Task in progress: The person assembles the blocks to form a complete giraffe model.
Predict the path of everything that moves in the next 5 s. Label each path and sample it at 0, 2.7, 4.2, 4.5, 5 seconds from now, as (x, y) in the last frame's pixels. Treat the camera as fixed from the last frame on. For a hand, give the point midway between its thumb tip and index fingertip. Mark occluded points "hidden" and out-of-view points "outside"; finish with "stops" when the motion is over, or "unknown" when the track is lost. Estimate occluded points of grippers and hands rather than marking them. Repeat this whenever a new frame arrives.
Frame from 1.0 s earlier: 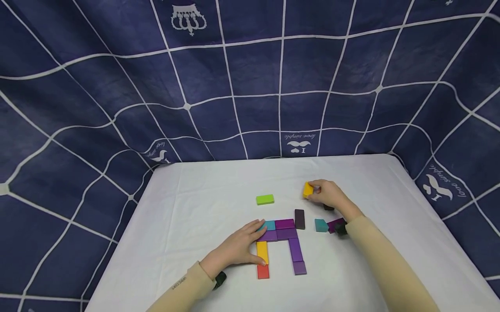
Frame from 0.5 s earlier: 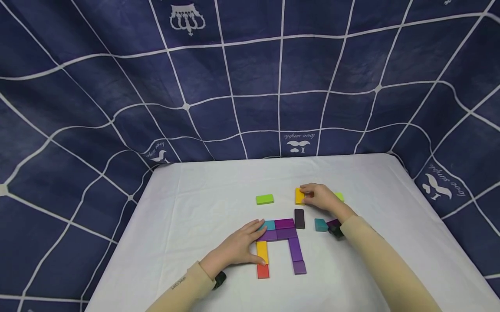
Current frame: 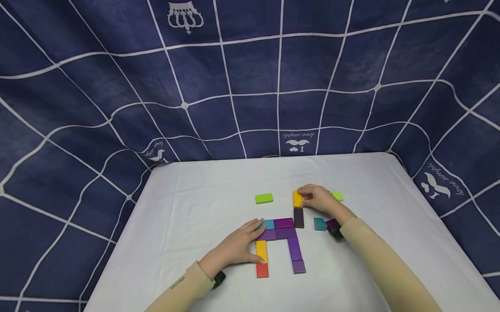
dark brown rectangular block: (326, 200) (326, 200) (318, 192) (305, 178) (300, 181)
right hand: (297, 199) (294, 205) (317, 193) (304, 180) (303, 188)

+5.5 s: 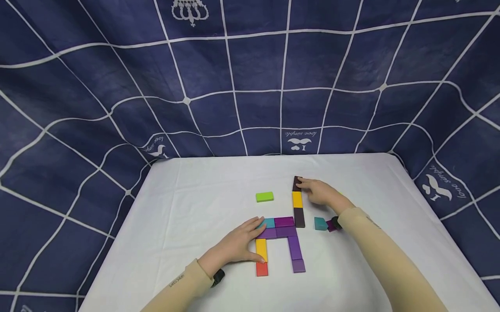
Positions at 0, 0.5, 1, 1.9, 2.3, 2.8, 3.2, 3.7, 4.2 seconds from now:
magenta rectangular block: (332, 224) (332, 224) (332, 224) (332, 224) (336, 222) (334, 213) (318, 180) (312, 173) (307, 171)
right hand: (302, 190) (300, 189) (300, 190) (326, 207) (335, 225) (334, 212) (318, 180) (312, 173) (310, 175)

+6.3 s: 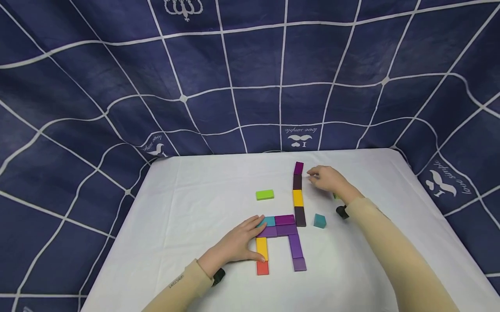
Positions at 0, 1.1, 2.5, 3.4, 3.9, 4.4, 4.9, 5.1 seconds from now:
small lime green square block: (334, 196) (319, 168) (298, 158) stops
right hand: (308, 177) (321, 171) (299, 164) (300, 165) (300, 166) (305, 194) (314, 232) (318, 228)

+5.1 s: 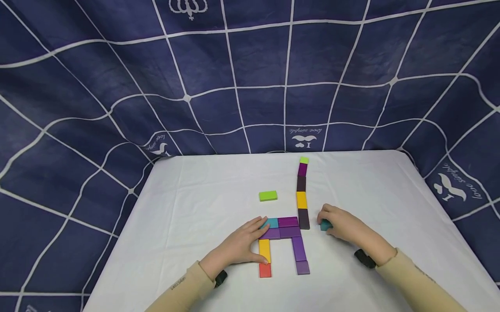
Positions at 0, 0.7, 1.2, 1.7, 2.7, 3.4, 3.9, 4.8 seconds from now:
teal triangular block: (326, 224) (329, 206) (326, 202) (328, 195) (318, 167) (313, 165) stops
right hand: (322, 231) (336, 202) (329, 202) (329, 195) (324, 168) (316, 170) stops

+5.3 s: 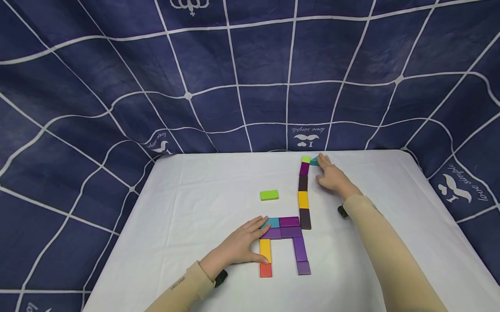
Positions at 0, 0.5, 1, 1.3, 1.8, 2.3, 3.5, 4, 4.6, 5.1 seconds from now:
lime green rectangular block: (269, 195) (269, 195) (269, 195) (269, 195) (269, 195) (269, 195) (265, 194) (243, 218) (247, 226) (250, 227)
right hand: (318, 166) (312, 189) (295, 248) stops

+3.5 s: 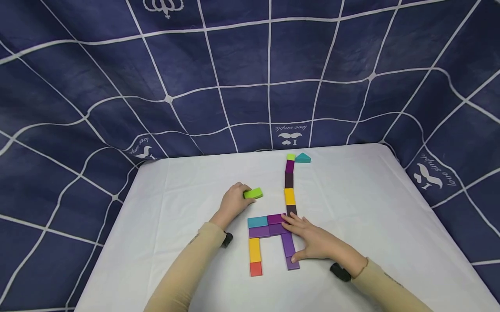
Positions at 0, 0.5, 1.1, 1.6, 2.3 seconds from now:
lime green rectangular block: (252, 193) (231, 219) (236, 227) (238, 228) hidden
left hand: (249, 198) (228, 224) (234, 232) (236, 232) unknown

